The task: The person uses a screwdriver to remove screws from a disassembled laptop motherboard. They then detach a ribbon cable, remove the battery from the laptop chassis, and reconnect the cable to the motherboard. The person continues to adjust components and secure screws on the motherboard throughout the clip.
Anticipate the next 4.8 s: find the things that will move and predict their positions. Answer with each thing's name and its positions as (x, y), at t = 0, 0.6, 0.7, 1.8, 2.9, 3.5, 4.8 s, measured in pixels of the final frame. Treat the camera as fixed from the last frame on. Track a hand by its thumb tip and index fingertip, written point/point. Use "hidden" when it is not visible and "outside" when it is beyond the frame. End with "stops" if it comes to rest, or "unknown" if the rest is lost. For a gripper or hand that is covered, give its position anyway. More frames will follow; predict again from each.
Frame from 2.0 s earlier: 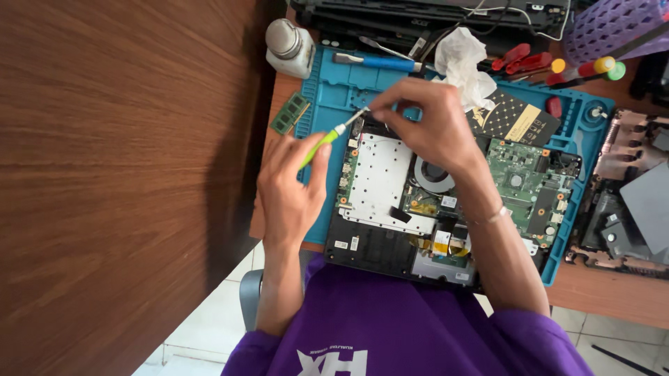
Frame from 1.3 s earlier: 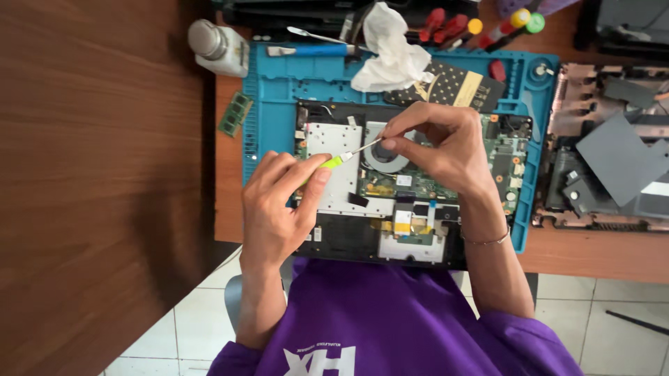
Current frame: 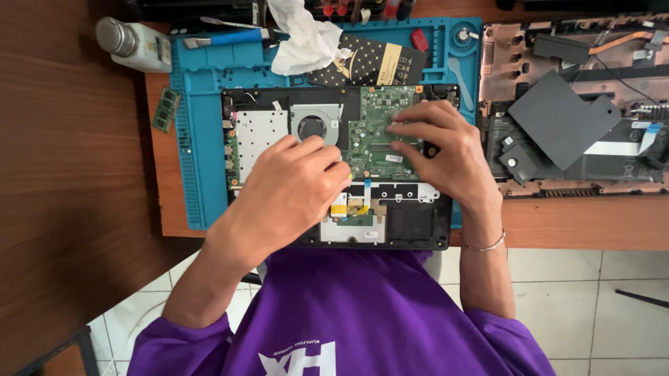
left hand: (334, 184)/(332, 183) (342, 181)/(345, 177) (343, 182)/(348, 176) (336, 181)/(342, 176) (387, 179)/(390, 174) (411, 183)/(411, 180) (445, 187)/(442, 173)
right hand: (394, 145)/(392, 129) (388, 160)/(389, 144) (387, 161)/(390, 143) (387, 160)/(390, 142) (423, 188)/(426, 156) (429, 190)/(431, 162) (446, 192)/(448, 161)

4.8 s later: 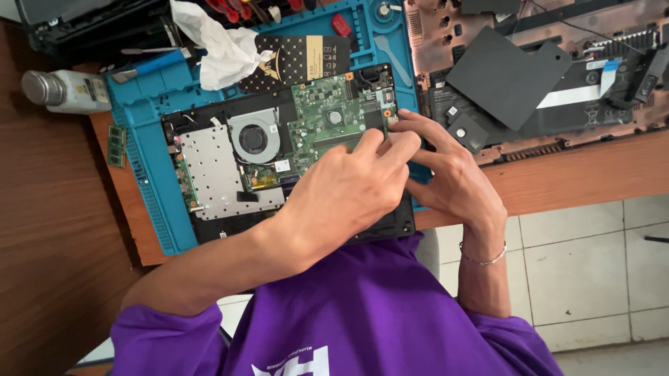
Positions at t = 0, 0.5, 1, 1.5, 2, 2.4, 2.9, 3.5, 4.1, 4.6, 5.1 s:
green-handled screwdriver: hidden hidden hidden hidden hidden hidden hidden hidden (174, 182) (170, 185) (150, 175)
laptop chassis with green motherboard: (290, 167) (290, 167) (290, 167) (290, 167) (290, 167) (290, 167) (290, 167) (290, 167) (299, 165) (291, 168) (281, 154)
left hand: (380, 175)/(373, 162) (377, 167)/(376, 150) (387, 166)/(387, 148) (387, 168)/(388, 144) (377, 164)/(376, 143) (392, 176)/(391, 163) (384, 163)/(387, 145) (378, 175)/(381, 156) (169, 189)/(174, 189) (167, 196)/(170, 179) (147, 189)/(170, 193)
right hand: (399, 176)/(392, 145) (401, 176)/(396, 145) (413, 174)/(397, 141) (408, 168)/(399, 133) (404, 172)/(399, 133) (407, 173)/(399, 143) (407, 172)/(394, 139) (403, 171)/(394, 139) (385, 153)/(384, 113) (368, 162)/(377, 124) (364, 156)/(367, 120)

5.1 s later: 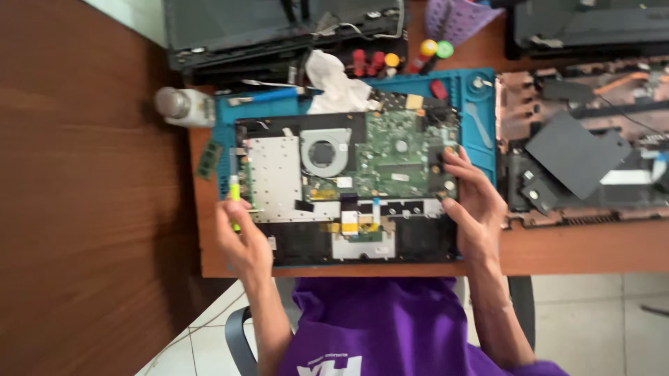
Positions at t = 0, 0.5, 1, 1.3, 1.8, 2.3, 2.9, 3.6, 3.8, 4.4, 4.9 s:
green-handled screwdriver: (234, 190) (342, 202) (426, 202) (432, 203) hidden hidden hidden hidden hidden hidden hidden
left hand: (232, 202)/(246, 209) (331, 213)/(330, 201) (406, 212)/(409, 211) (411, 217)/(417, 214) (428, 229)/(427, 221) (437, 225)/(436, 220) (448, 226)/(446, 223) (444, 223)/(441, 219) (457, 226)/(457, 216) (436, 227)/(437, 216) (429, 226)/(426, 219)
right hand: (443, 201)/(449, 169) (444, 201)/(437, 175) (440, 200)/(442, 190) (445, 204)/(444, 195) (457, 208)/(451, 194) (469, 218)/(452, 198) (467, 214)/(460, 197) (468, 212)/(454, 193) (468, 214)/(462, 199) (469, 216)/(452, 196) (464, 213)/(454, 194)

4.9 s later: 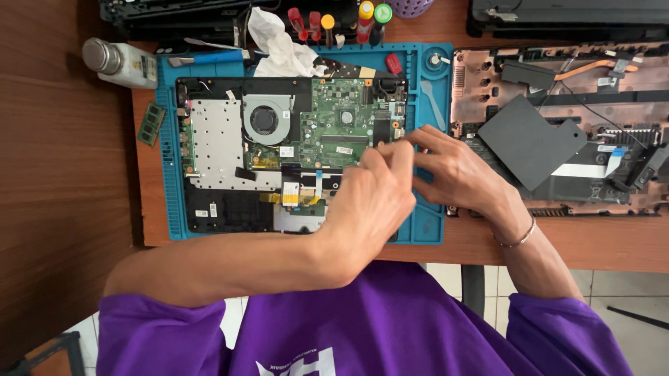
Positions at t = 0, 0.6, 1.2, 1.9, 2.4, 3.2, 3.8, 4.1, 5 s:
green-handled screwdriver: hidden hidden hidden hidden (315, 155) (249, 172) (169, 194) (171, 193) hidden
left hand: (364, 186)/(361, 178) (365, 193)/(368, 180) (364, 177)/(361, 174) (376, 190)/(371, 185) (312, 164)/(302, 159) (246, 178)/(241, 171) (172, 198)/(164, 201) (175, 197)/(168, 200) (139, 171)/(127, 162)
right hand: (408, 178)/(396, 157) (409, 182)/(394, 156) (406, 173)/(390, 149) (408, 178)/(398, 157) (394, 172)/(387, 159) (386, 173)/(380, 166) (376, 169)/(379, 151) (376, 165)/(381, 143) (394, 148)/(412, 119)

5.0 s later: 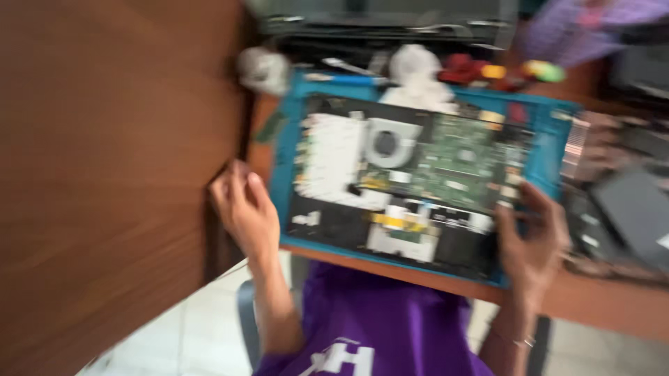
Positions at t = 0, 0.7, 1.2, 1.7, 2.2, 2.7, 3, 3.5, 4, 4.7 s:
left hand: (253, 176)/(240, 165) (249, 182)/(246, 170) (276, 175)/(274, 163) (300, 173)/(296, 157) (314, 176)/(307, 159) (313, 178)/(309, 163) (313, 175)/(309, 161) (315, 170)/(313, 160) (312, 166)/(313, 155) (361, 157)/(367, 146)
right hand: (500, 205)/(527, 182) (486, 199)/(510, 176) (487, 201)/(506, 180) (489, 209)/(502, 185) (487, 206)/(504, 178) (487, 208)/(506, 178) (493, 210)/(512, 184) (496, 202)/(514, 175) (499, 198)/(509, 172) (518, 204)/(536, 185)

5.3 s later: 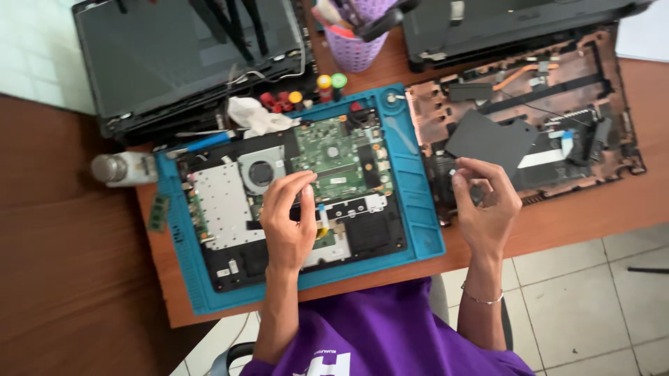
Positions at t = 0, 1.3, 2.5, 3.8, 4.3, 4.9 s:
flat black cover plate: (490, 143) (493, 153) (524, 114) (519, 116) (516, 121) (516, 121)
left hand: (307, 187)/(312, 178) (473, 202)/(478, 172) (497, 136)/(505, 116) (453, 191)/(452, 151) (458, 203)/(461, 159) (463, 183)/(462, 158)
right hand: (457, 174)/(464, 159) (532, 176)/(559, 149) (574, 144)/(590, 111) (490, 218)/(499, 147) (490, 217)/(497, 155) (490, 218)/(497, 157)

